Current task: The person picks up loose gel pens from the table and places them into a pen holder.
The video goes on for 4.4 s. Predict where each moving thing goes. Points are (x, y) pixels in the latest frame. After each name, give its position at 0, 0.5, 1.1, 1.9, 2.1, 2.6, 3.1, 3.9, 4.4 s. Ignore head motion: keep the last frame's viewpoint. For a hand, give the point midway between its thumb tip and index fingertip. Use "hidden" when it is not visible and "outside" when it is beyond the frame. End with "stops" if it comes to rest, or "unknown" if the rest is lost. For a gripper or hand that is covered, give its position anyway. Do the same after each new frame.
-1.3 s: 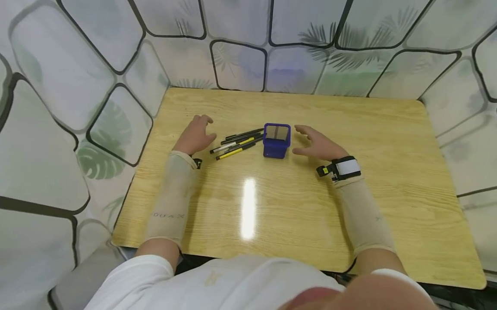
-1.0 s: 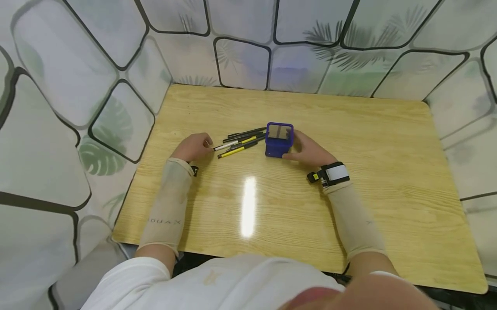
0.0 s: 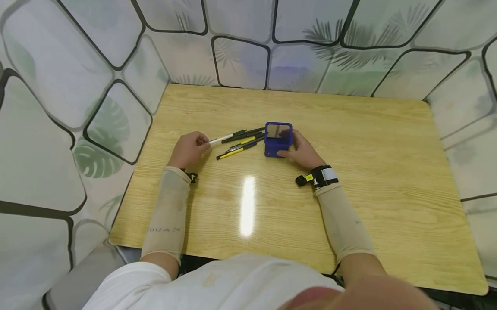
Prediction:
white gel pen with black grip: (225, 138) (228, 118) (248, 119) (258, 129) (258, 130) (267, 125) (269, 127) (271, 135) (271, 135)
left hand: (209, 144) (210, 125) (226, 124) (239, 127) (243, 125) (254, 121) (263, 121) (248, 125) (231, 148)

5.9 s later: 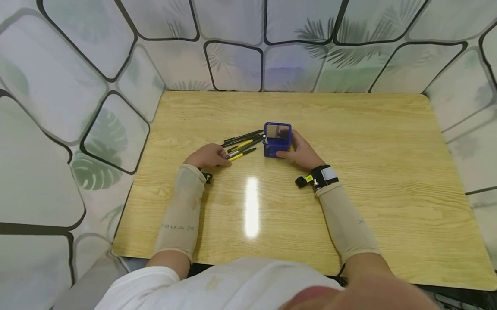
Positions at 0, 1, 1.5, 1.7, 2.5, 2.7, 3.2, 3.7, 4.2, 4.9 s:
black gel pen with white label: (244, 148) (244, 147) (245, 147) (245, 147) (244, 137) (244, 130) (249, 120) (252, 129) (253, 129) (259, 125)
left hand: (227, 163) (228, 161) (228, 162) (229, 162) (228, 146) (226, 140) (227, 130) (231, 130) (239, 125) (255, 117)

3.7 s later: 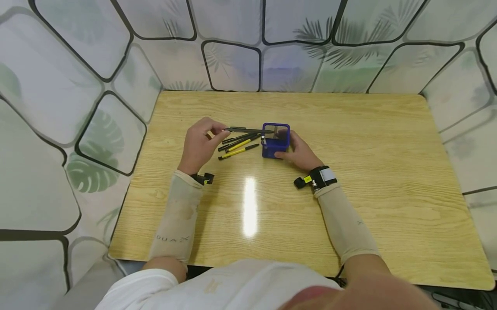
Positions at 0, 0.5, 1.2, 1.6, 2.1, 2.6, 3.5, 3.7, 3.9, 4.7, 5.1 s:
black gel pen with white label: (250, 130) (252, 129) (258, 126) (261, 128) (271, 140) (271, 140) (271, 140) (271, 140) (271, 140) hidden hidden
left hand: (229, 131) (238, 126) (253, 117) (257, 118) (246, 104) (232, 134) (226, 157) stops

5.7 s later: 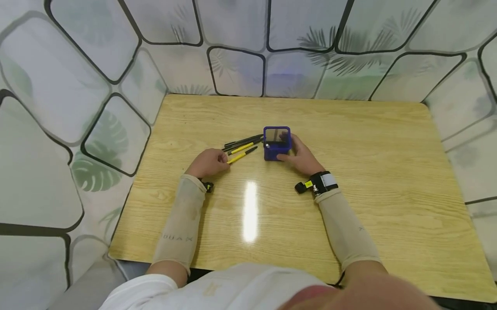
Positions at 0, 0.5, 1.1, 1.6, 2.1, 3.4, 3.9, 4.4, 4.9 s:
yellow gel pen with black grip: (241, 156) (241, 136) (256, 131) (265, 133) (261, 129) (271, 136) stops
left hand: (228, 165) (230, 150) (238, 138) (252, 132) (259, 125) (227, 146) (228, 155) (230, 161) (230, 162)

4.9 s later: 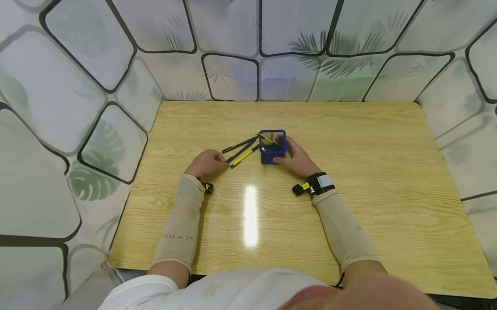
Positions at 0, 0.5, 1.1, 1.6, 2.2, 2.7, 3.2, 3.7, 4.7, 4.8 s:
black gel pen: (241, 152) (242, 150) (238, 143) (241, 121) (258, 128) (257, 129) (260, 126) (281, 133) stops
left hand: (227, 166) (227, 166) (219, 148) (222, 130) (240, 132) (241, 127) (251, 122) (240, 110) (237, 164) (237, 166)

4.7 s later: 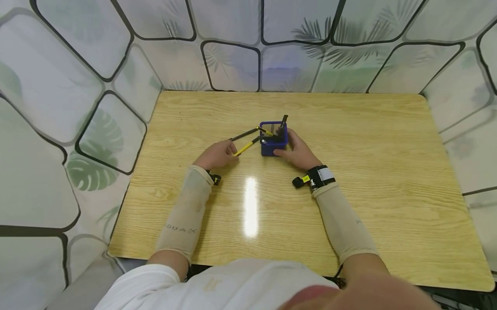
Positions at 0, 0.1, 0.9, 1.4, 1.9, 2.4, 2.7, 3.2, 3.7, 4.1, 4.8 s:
yellow gel pen with black grip: (245, 148) (246, 149) (249, 151) (250, 150) (249, 149) (243, 123) (247, 115) (256, 121) (250, 117) (249, 121) (264, 128)
left hand: (238, 157) (238, 159) (238, 166) (239, 166) (237, 164) (233, 142) (234, 133) (233, 124) (232, 117) (237, 115) (231, 100)

